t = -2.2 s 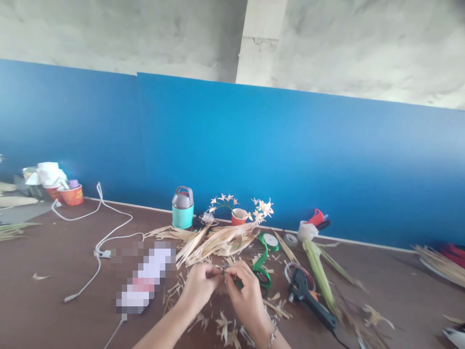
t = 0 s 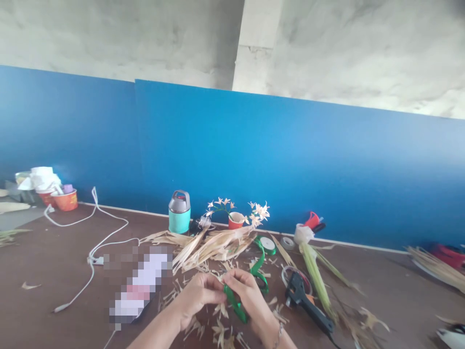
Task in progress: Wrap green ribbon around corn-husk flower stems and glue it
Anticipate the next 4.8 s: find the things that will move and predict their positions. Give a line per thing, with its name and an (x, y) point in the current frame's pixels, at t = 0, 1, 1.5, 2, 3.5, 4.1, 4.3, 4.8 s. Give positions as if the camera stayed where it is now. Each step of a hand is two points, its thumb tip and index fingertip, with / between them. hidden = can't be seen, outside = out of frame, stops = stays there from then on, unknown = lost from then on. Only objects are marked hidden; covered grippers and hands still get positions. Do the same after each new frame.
corn-husk flower with stem: (222, 294) (219, 286) (217, 280) (215, 283) (214, 278) (217, 279) (218, 280) (221, 284)
green satin ribbon: (251, 286) (255, 271) (242, 273) (243, 280) (249, 275) stops
black scissors: hidden hidden hidden (251, 286) (245, 313) (236, 311) (235, 310) (232, 311)
left hand: (229, 298)/(225, 296) (222, 283)/(220, 284) (218, 277)/(219, 278) (217, 278)/(216, 280) (215, 271)/(212, 271) (217, 275)/(212, 273) (216, 276)/(211, 275) (219, 281)/(216, 277)
right hand: (224, 274)/(225, 287) (224, 281)/(224, 279) (232, 270)/(230, 268) (265, 295)/(252, 281) (250, 338)/(240, 321) (229, 321)/(226, 310) (227, 319)/(227, 309) (228, 323)/(225, 314)

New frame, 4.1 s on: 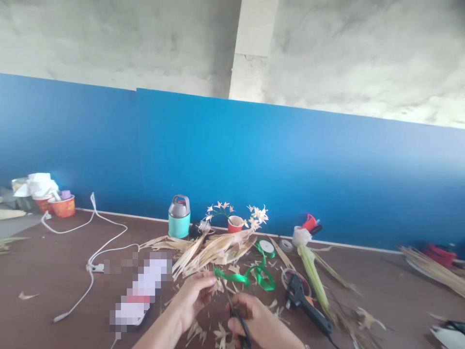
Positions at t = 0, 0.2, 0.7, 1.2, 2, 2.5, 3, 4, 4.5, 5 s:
corn-husk flower with stem: (218, 284) (219, 284) (222, 289) (222, 292) (226, 295) stops
green satin ribbon: (251, 277) (250, 276) (252, 277) (251, 279) (253, 279) (252, 280) (252, 278) (251, 275) (251, 275) (268, 278)
left hand: (218, 280)/(213, 278) (217, 281)/(212, 279) (220, 285)/(217, 281) (222, 288)/(218, 284) (226, 290)/(218, 293) stops
right hand: (230, 326)/(228, 315) (228, 324)/(228, 314) (230, 328)/(226, 319) (225, 322)/(220, 305) (220, 315)/(216, 296) (222, 313)/(214, 298) (221, 317)/(217, 301) (220, 316)/(218, 302) (220, 317)/(219, 304) (222, 313)/(222, 301)

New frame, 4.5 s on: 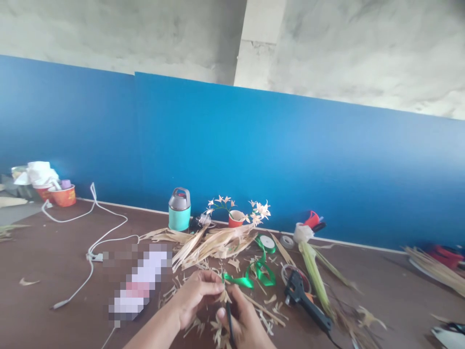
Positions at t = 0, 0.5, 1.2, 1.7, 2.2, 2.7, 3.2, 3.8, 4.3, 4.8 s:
corn-husk flower with stem: (225, 294) (225, 291) (220, 287) (222, 287) (228, 271) (218, 273) (224, 274) (220, 274) (222, 277) (222, 277)
green satin ribbon: (254, 275) (268, 273) stops
black scissors: (229, 314) (232, 310) (244, 292) (247, 294) (253, 296) stops
left hand: (227, 287)/(220, 288) (227, 286)/(218, 289) (224, 282)/(224, 280) (225, 287)/(227, 291) (224, 279)/(222, 273) (228, 277)/(225, 281) (229, 279)/(227, 292) (228, 278)/(225, 291) (229, 281)/(227, 294) (228, 281)/(224, 293)
right hand: (218, 311)/(217, 297) (220, 306)/(221, 295) (250, 304)/(248, 292) (222, 278)/(223, 280) (239, 271)/(240, 274) (233, 274)/(230, 280) (229, 279)/(225, 295) (227, 281)/(225, 295) (227, 286)/(227, 298) (229, 291)/(233, 305)

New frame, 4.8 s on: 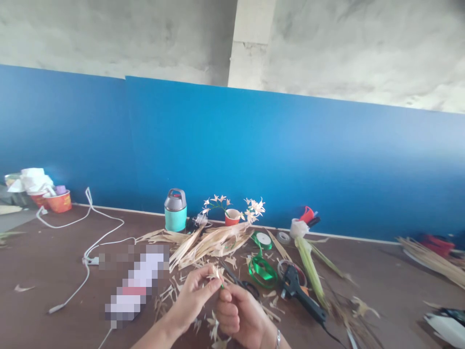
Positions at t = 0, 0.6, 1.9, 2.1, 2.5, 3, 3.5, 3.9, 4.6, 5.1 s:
corn-husk flower with stem: (217, 274) (213, 268) (221, 268) (221, 267) (220, 272) (220, 270) (222, 269) (221, 271) (215, 288) (220, 272)
left hand: (223, 278)/(219, 290) (218, 271)/(217, 281) (200, 261)/(202, 266) (200, 260)/(201, 279) (208, 274)/(215, 276) (208, 282)/(214, 264) (207, 282)/(216, 274) (208, 275)/(214, 277) (216, 279)/(213, 290) (205, 265)/(208, 260)
right hand: (224, 288)/(229, 301) (217, 281)/(220, 282) (226, 275)/(228, 288) (227, 275)/(228, 287) (223, 279)/(224, 291) (226, 279)/(227, 291) (228, 279)/(228, 289) (226, 283)/(227, 294) (222, 300)/(225, 310) (225, 282)/(228, 292)

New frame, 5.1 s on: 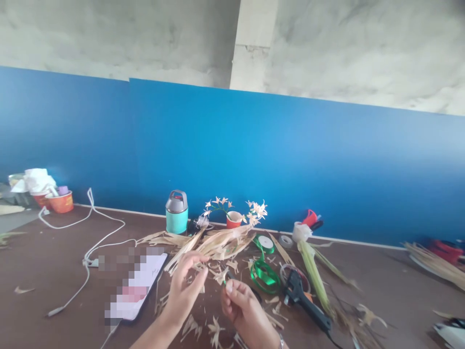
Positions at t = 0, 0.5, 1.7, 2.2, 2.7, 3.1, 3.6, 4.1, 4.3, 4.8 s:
corn-husk flower with stem: (222, 276) (229, 270) (229, 269) (233, 265) (224, 273) (225, 275) (235, 270) (224, 276) (222, 275) (220, 268)
left hand: (206, 269)/(209, 263) (203, 267)/(206, 274) (214, 273)/(217, 269) (190, 254)/(193, 265) (214, 281)/(218, 275) (215, 286)/(223, 279) (209, 269)/(211, 272) (225, 282)/(229, 289) (224, 280)/(226, 298) (222, 279)/(222, 285)
right hand: (227, 286)/(229, 297) (232, 281)/(234, 288) (229, 283)/(230, 291) (236, 276)/(236, 285) (226, 282)/(227, 291) (228, 282)/(227, 291) (237, 282)/(238, 292) (228, 285)/(228, 302) (227, 283)/(223, 298) (224, 286)/(226, 295)

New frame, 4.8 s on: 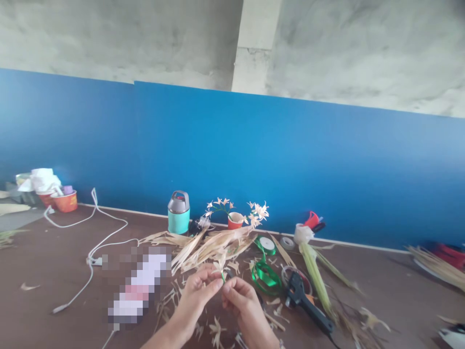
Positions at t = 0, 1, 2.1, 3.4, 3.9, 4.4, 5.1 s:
corn-husk flower with stem: (221, 269) (221, 281) (221, 280) (228, 310) (228, 303) (227, 296) (221, 275)
left hand: (224, 279)/(223, 286) (215, 281)/(219, 291) (209, 281)/(217, 289) (226, 304)/(228, 318) (225, 296)/(229, 312) (224, 293)/(225, 308) (225, 282)/(225, 290)
right hand: (225, 286)/(227, 296) (229, 285)/(231, 300) (237, 284)/(234, 279) (227, 295)/(230, 303) (231, 290)/(232, 293) (236, 276)/(232, 282) (220, 288)/(217, 297)

